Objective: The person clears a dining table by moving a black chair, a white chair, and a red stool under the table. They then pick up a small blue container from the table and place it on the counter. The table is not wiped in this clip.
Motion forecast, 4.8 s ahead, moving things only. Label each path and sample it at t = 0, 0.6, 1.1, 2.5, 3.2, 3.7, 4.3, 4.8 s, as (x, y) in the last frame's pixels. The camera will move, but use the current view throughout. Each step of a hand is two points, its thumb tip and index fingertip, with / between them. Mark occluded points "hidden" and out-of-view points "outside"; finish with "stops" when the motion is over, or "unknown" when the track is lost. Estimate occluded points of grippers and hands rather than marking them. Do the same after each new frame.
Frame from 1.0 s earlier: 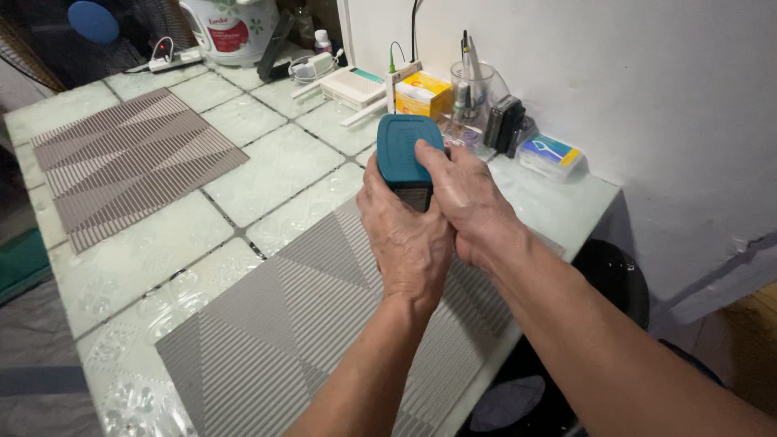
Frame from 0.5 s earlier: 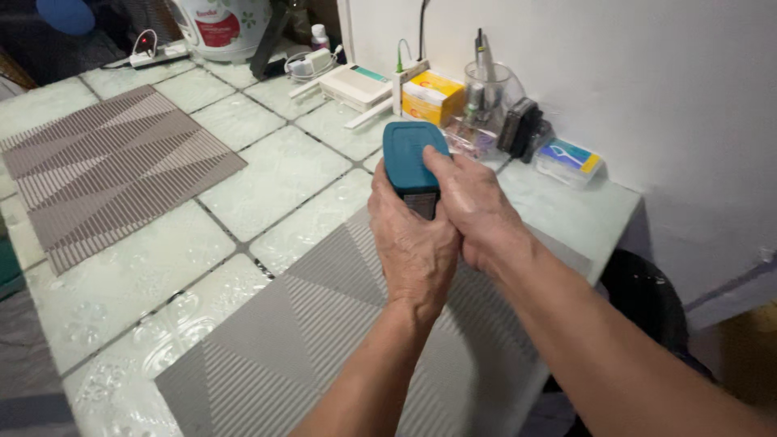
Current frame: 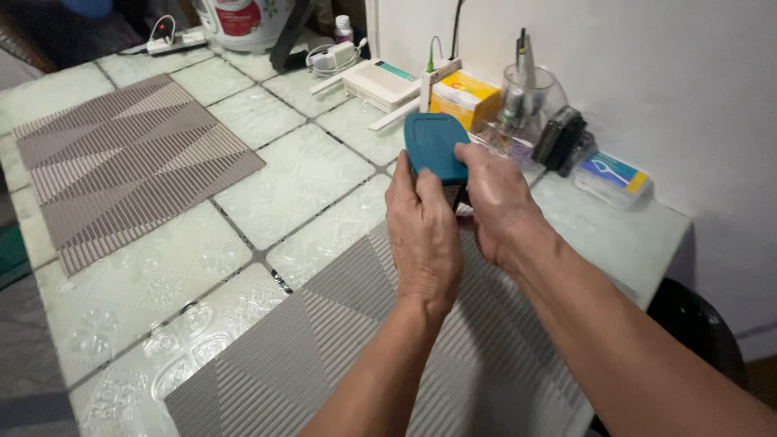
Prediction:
small dark container with teal-blue lid: (436, 166) (453, 115) (453, 111) (437, 85) stops
left hand: (422, 169)/(405, 150) (452, 102)/(426, 99) (452, 96)/(431, 93) (450, 69)/(415, 82) (458, 72)/(423, 84) (442, 85)/(415, 92) (394, 98)/(377, 98) (214, 168)/(210, 162)
right hand: (460, 144)/(443, 155) (477, 96)/(463, 113) (473, 93)/(459, 115) (460, 64)/(459, 77) (463, 69)/(462, 87) (473, 75)/(491, 73) (418, 92)/(410, 100) (240, 161)/(238, 173)

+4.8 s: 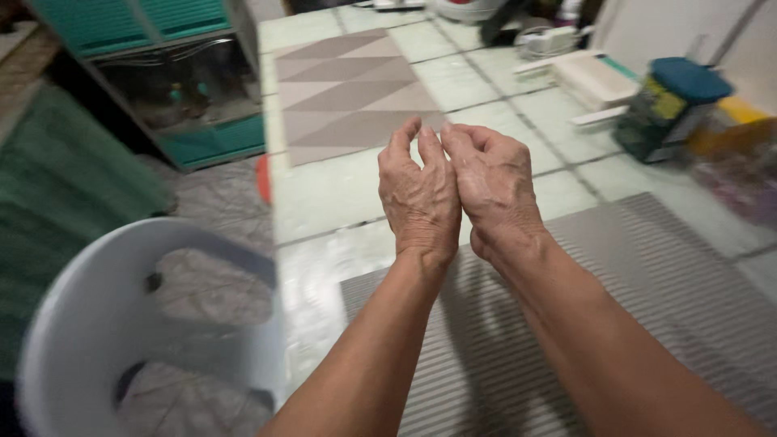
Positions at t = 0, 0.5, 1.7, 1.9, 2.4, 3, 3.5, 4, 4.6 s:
left hand: (428, 128)/(418, 122) (99, 191)/(125, 174) outside outside outside outside outside outside outside
right hand: (451, 129)/(438, 139) (123, 189)/(128, 203) outside outside outside outside outside outside outside

